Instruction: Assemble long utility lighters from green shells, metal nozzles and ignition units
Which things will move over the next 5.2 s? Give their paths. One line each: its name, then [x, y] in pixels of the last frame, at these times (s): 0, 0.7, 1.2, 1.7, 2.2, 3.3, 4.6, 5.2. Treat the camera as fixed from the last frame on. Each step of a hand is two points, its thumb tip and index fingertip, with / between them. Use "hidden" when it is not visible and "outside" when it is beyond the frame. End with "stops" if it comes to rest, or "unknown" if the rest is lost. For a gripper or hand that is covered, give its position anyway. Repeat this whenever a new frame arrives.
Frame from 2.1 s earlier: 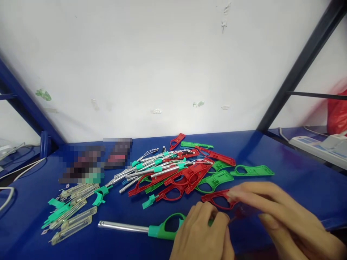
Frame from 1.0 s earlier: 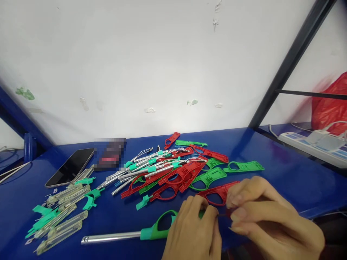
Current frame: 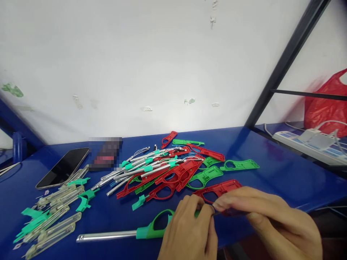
assembled green utility lighter: [151, 232] [150, 232] [149, 227] [155, 225] [161, 223] [161, 223] [164, 217] [173, 215]
screwdriver with translucent purple handle: [226, 210] [228, 209] [227, 203] [269, 196] hidden hidden hidden hidden
green shell half: [206, 176] [206, 176] [206, 176] [206, 176] hidden [201, 179] [211, 164] [211, 164]
red shell half: [219, 190] [219, 190] [219, 190] [219, 190] [219, 190] [219, 194] [230, 159] [230, 159]
small teal trigger piece: [139, 203] [139, 203] [139, 203] [139, 203] [139, 203] [139, 203] hidden [118, 189]
bunch of metal nozzles with teal collars: [136, 168] [136, 168] [136, 168] [136, 168] [140, 164] [139, 149] [148, 149] [148, 149]
heap of red and green shell halves: [175, 175] [175, 175] [175, 175] [175, 175] [177, 173] [187, 157] stops
right hand: [237, 208]/[223, 203] [239, 206]/[222, 194] [228, 198]/[226, 195] [301, 178]/[287, 177] [186, 181]/[182, 159] [215, 198]/[210, 174] [195, 234]/[191, 211] [206, 218]/[197, 202]

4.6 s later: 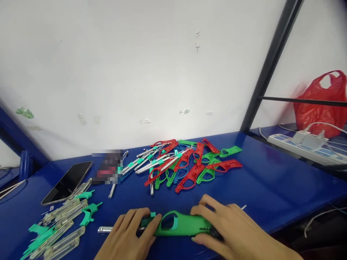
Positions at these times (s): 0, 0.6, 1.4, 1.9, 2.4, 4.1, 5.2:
assembled green utility lighter: [165, 226] [172, 223] [275, 158] [264, 161] stops
green shell half: [209, 171] [209, 171] [209, 171] [209, 171] [207, 173] [179, 220] [179, 220]
red shell half: [224, 166] [224, 166] [224, 166] [224, 166] [224, 166] [228, 179] [225, 179]
small teal trigger piece: hidden [121, 200] hidden hidden [130, 209] [127, 211] [127, 211]
right hand: [196, 243]/[191, 219] [205, 226]/[197, 210] [283, 165]/[290, 167] [255, 168]/[249, 166] [210, 180]/[210, 180] [214, 197]/[206, 190] [213, 206]/[203, 200]

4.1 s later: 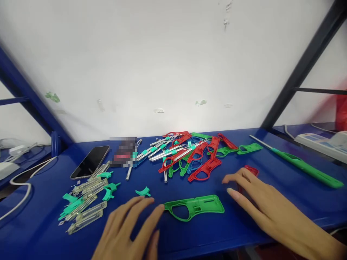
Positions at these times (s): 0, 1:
left hand: [144, 227]/[155, 206] [127, 167]/[124, 159]
right hand: [231, 191]/[221, 183] [229, 199]/[218, 192]

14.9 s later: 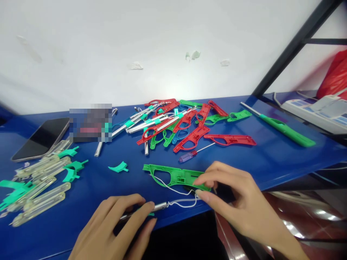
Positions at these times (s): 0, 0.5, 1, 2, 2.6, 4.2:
metal nozzle with wired ignition unit: [152, 209] [149, 210] [149, 209] [129, 212] [126, 214] [120, 216]
right hand: [199, 192]/[195, 189] [202, 194]/[188, 192] [197, 203]/[187, 193] [199, 196]/[192, 190] [209, 197]/[205, 201] [202, 190]/[199, 193]

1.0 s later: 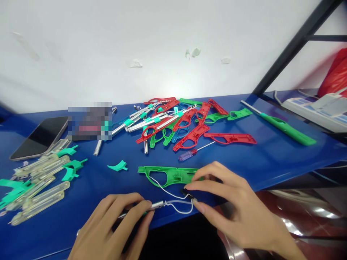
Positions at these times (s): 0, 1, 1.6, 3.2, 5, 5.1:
metal nozzle with wired ignition unit: [149, 208] [129, 210] [126, 212] [119, 215] [119, 233] [118, 234]
left hand: [140, 214]/[149, 205] [127, 215]/[139, 203] [129, 216]/[137, 204] [122, 220]/[144, 199] [144, 228]/[148, 218] [148, 223]/[148, 223]
right hand: [197, 201]/[186, 192] [199, 195]/[192, 189] [209, 196]/[205, 200] [202, 189]/[199, 191] [197, 199]/[193, 206] [197, 199]/[194, 205]

